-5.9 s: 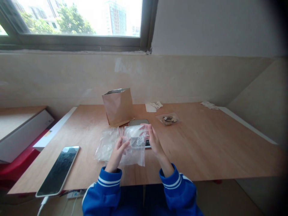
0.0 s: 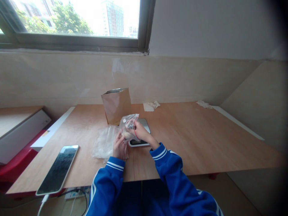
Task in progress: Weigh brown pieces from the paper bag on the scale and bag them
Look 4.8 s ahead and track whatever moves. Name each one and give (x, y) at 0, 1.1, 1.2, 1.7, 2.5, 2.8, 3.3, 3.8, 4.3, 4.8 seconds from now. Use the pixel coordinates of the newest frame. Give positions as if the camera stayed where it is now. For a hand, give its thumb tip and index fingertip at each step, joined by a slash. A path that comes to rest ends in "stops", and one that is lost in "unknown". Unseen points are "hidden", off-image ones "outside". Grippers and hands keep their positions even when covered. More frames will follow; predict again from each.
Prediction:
clear zip bag with red seal: (128, 127) (123, 130) (122, 130) (126, 131) stops
bunch of dark and tan dried pieces: (130, 129) (134, 123) (135, 119) (113, 81) (117, 90) (115, 94) (116, 90) (112, 88) (111, 93) (117, 90)
left hand: (125, 136)/(124, 128) (121, 136)/(120, 132) (120, 137)/(119, 133) (120, 139)/(119, 133) stops
right hand: (126, 129)/(127, 126) (129, 127)/(129, 120) (130, 122)/(129, 115) (109, 80)/(110, 75) (112, 88)/(113, 87) (110, 92)/(113, 91) (110, 87)/(116, 92) (111, 86)/(112, 87) (111, 92)/(110, 92) (118, 88)/(120, 91)

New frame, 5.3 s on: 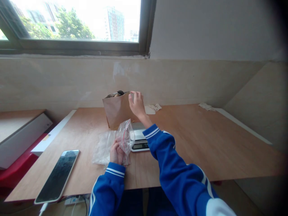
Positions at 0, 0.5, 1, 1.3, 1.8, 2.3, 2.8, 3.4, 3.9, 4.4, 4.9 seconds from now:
clear zip bag with red seal: (126, 136) (133, 135) (136, 151) (130, 162) (113, 147) (111, 150) (113, 150) (129, 148) stops
left hand: (122, 142)/(121, 139) (125, 141)/(123, 136) (122, 143)/(125, 142) (118, 140)/(122, 146) (97, 143)/(96, 141) (106, 145)/(99, 142) (106, 141)/(91, 136) (125, 147)/(123, 139) (122, 149)/(122, 140) (121, 145)/(118, 137) (118, 102)/(119, 98)
right hand: (130, 96)/(130, 94) (140, 127)/(139, 125) (142, 135)/(138, 134) (138, 142)/(134, 143) (124, 135)/(125, 131) (115, 146)/(118, 134) (121, 142)/(121, 132) (151, 143)/(145, 143) (151, 142)/(145, 144) (166, 130)/(162, 132) (166, 131)/(162, 131)

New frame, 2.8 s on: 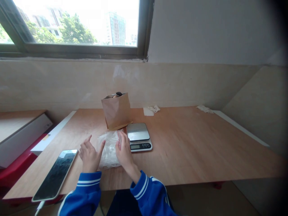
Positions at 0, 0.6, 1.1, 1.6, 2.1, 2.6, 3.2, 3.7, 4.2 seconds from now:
clear zip bag with red seal: (109, 148) (123, 147) stops
handful of brown dried pieces: hidden hidden hidden hidden hidden hidden (120, 95) (119, 94) (137, 121)
left hand: (104, 141)/(90, 136) (123, 148)/(121, 140) (120, 149)/(120, 141) (119, 146)/(117, 138) (116, 103)/(117, 99) (121, 94)/(121, 97) (124, 96)/(119, 95) (122, 94)/(120, 94) (141, 124)/(139, 122)
right hand: (119, 142)/(119, 132) (148, 144)/(143, 144) (148, 143)/(143, 145) (164, 131)/(160, 133) stops

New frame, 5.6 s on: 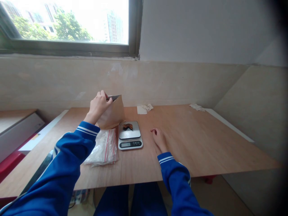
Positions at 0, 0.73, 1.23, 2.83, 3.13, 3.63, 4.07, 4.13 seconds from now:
tan dried pieces: hidden (109, 99) (131, 124) (126, 133) stops
pale round dried slice: hidden hidden hidden hidden hidden (111, 88) (140, 125) (139, 127)
left hand: (112, 99)/(107, 98) (111, 102)/(108, 97) (128, 122)/(128, 119) unknown

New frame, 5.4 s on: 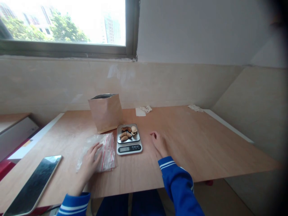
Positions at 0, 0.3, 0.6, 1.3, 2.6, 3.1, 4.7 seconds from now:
clear zip bag with red seal: (99, 152) (98, 153) (98, 153) (93, 153) (111, 136) (111, 137) (111, 144)
handful of brown dried pieces: (126, 129) (126, 129) (126, 129) (126, 129) (126, 129) (126, 129) (118, 132)
tan dried pieces: (125, 136) (125, 136) (125, 136) (125, 136) (125, 136) (125, 136) (112, 135)
left hand: (101, 151)/(103, 146) (102, 153)/(102, 147) (101, 150)/(102, 146) (97, 149)/(98, 145) (100, 133)/(103, 133) (99, 135)/(103, 136) (102, 140)/(102, 135)
right hand: (154, 135)/(151, 135) (155, 134)/(152, 134) (135, 147)/(130, 147) (108, 167)/(106, 160) (136, 134)/(135, 129) (135, 132)/(133, 129) (117, 135)/(116, 135)

